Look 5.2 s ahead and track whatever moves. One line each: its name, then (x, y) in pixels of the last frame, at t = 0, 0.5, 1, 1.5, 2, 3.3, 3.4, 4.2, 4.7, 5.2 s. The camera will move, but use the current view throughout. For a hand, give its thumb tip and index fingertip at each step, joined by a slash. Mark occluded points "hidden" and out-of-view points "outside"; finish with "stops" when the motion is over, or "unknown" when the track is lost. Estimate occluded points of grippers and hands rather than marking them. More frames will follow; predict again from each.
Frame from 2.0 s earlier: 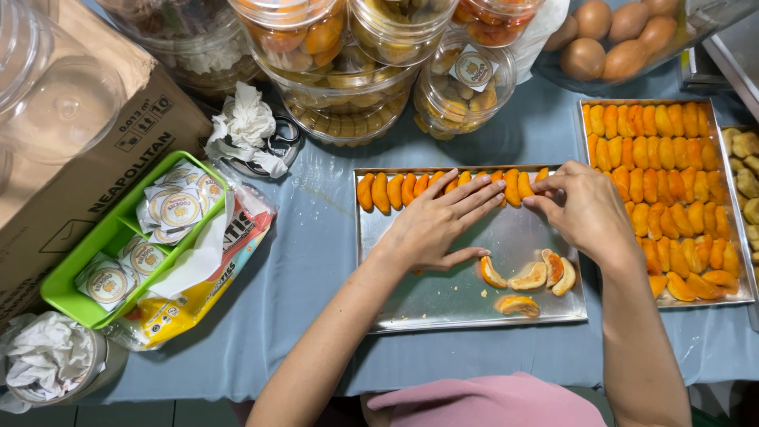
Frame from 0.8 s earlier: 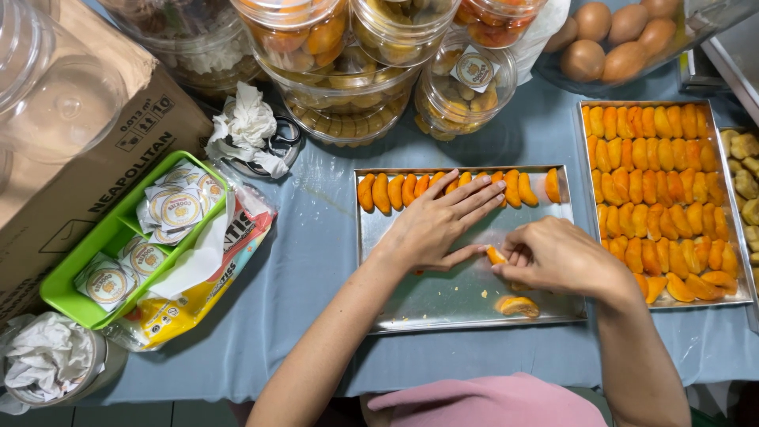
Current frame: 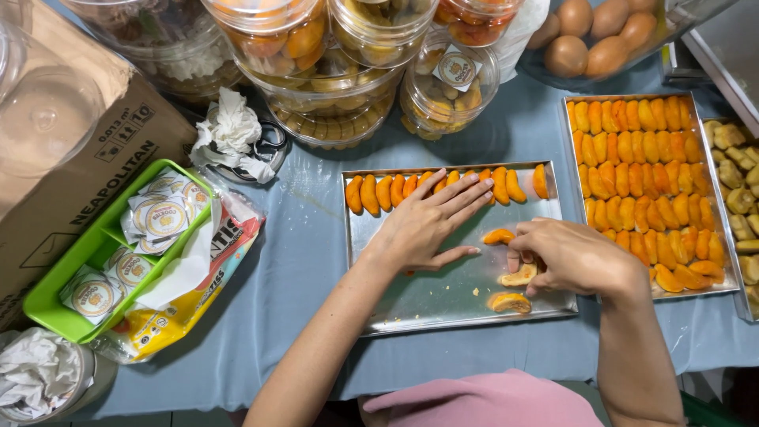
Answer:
orange crescent cookie: (541, 181) (541, 181) (541, 181) (541, 181) hidden (538, 175) (538, 175) (545, 178) (563, 164) (544, 187)
orange crescent cookie: (518, 276) (498, 254) stops
orange crescent cookie: (509, 302) (509, 302) (495, 288) (492, 282) (530, 179) (525, 182) stops
right hand: (530, 297)/(523, 273) (507, 282)/(511, 269) (496, 302)/(511, 292) (488, 297)/(497, 279) (523, 186)/(533, 176) (527, 185)/(544, 162) (535, 183)/(543, 163) (537, 185)/(545, 169) (566, 174)/(567, 160) (559, 191)/(537, 180)

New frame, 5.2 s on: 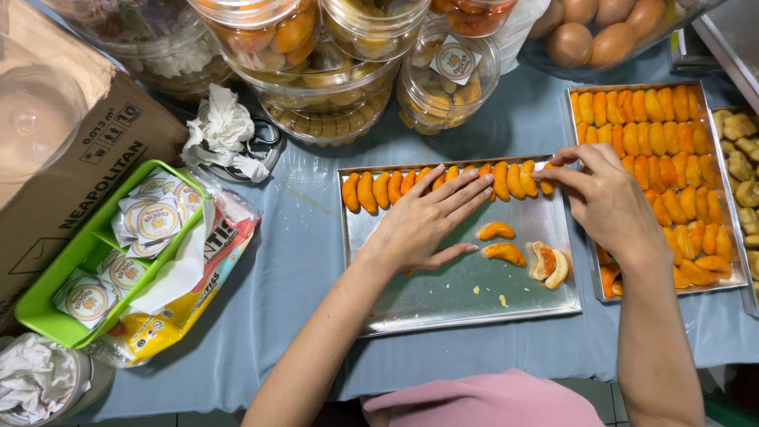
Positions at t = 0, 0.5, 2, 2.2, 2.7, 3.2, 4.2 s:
orange crescent cookie: (496, 229) (496, 229) (425, 243) (382, 240) (346, 236) stops
left hand: (477, 248)/(491, 190) (477, 248)/(490, 190) (313, 156)/(370, 159) (286, 156)/(356, 150) (284, 153)/(351, 145) (288, 153)/(354, 145) (285, 158)/(353, 153)
right hand: (562, 185)/(539, 174) (540, 186)/(542, 175) (438, 239)/(431, 238) (394, 232)/(387, 232) (357, 251)/(351, 244) (357, 256)/(349, 239) (512, 273)/(498, 253)

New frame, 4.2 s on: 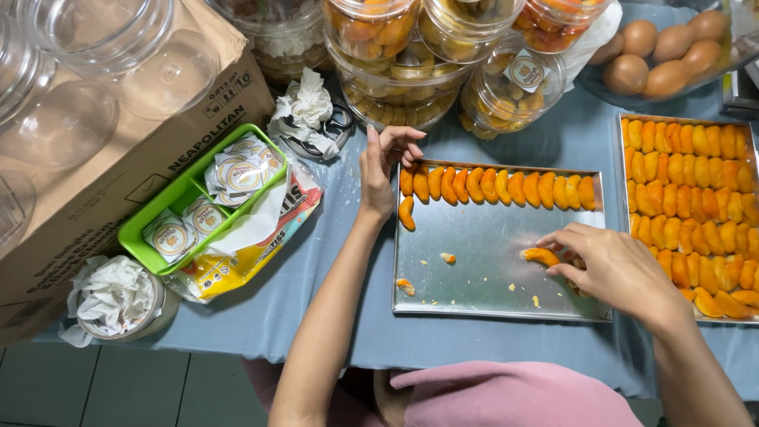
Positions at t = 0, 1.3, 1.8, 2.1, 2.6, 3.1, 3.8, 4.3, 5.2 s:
orange crescent cookie: (406, 213) (406, 213) (403, 222) (403, 219) (404, 259) (404, 259) (433, 233) (420, 216) (421, 218)
orange crescent cookie: (541, 256) (417, 221) (418, 225) (418, 222) (420, 249) (405, 211) stops
right hand: (551, 272)/(539, 252) (418, 238)/(417, 218) (409, 238)/(408, 208) (411, 232)/(409, 206) (425, 263)/(415, 235) (410, 229)/(410, 205) (432, 249)/(431, 231) (423, 231)/(421, 211) (566, 282)/(565, 256)

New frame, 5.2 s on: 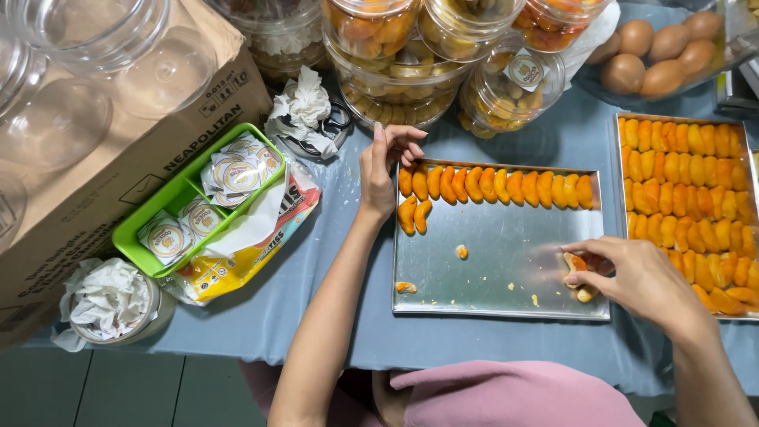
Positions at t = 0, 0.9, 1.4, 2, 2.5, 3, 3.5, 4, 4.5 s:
orange crescent cookie: (574, 264) (448, 234) (437, 221) (432, 219) (438, 225) hidden hidden hidden hidden
orange crescent cookie with pale underside: (587, 293) (587, 293) (587, 293) (587, 293) (587, 293) (549, 252) (474, 234) (469, 221) (455, 221)
left hand: (375, 130)/(424, 139) (376, 128)/(423, 135) (376, 128)/(425, 134) (406, 129)/(427, 131) (462, 212)/(457, 185) (448, 230)/(446, 214) (442, 228)/(442, 213) stops
right hand: (565, 280)/(564, 254) (470, 231)/(461, 237) (438, 232)/(435, 217) (434, 232)/(435, 209) (553, 255)/(546, 247) (546, 265)/(538, 255) (485, 243)/(481, 228) (472, 229)/(463, 213) (455, 238)/(461, 217)

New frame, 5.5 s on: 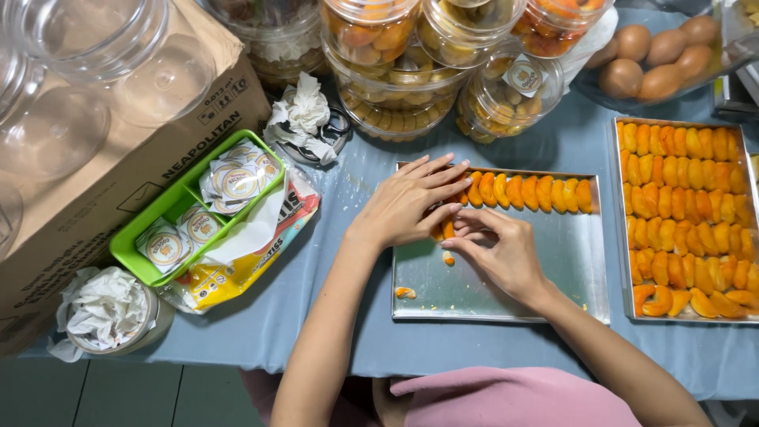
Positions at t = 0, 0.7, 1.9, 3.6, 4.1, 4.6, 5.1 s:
metal tray of yellow cookies: hidden outside outside hidden (684, 231) (683, 225) (694, 220)
left hand: (456, 207)/(470, 184) (466, 245)/(478, 185) (478, 218)/(477, 216) (476, 217)/(473, 217) (483, 218)/(478, 215) stops
right hand: (445, 243)/(454, 215) (564, 237)/(551, 227) outside unknown

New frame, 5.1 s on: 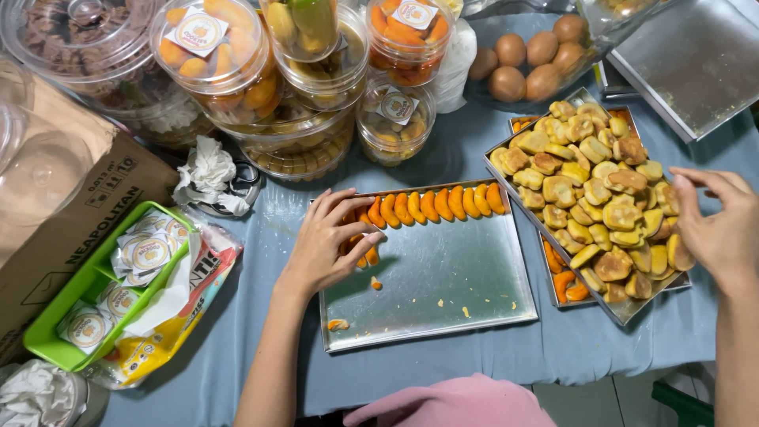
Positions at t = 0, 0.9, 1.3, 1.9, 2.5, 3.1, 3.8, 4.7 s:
pale yellow round cookie: hidden (413, 256) (395, 256) (391, 257) (395, 256) (393, 248) (384, 257) (382, 240)
left hand: (378, 237)/(379, 236) (370, 239)/(370, 239) (389, 271)/(390, 241) (396, 273)/(396, 250) (392, 278)/(397, 237) (377, 278)/(372, 230) (367, 269)/(361, 250) (389, 265)/(384, 254)
right hand: (678, 178)/(672, 170) (414, 280)/(413, 249) (404, 264)/(402, 240) (393, 263)/(392, 245) (408, 257)/(401, 239) (398, 256)/(397, 226) (390, 267)/(385, 249) (423, 237)/(416, 218)

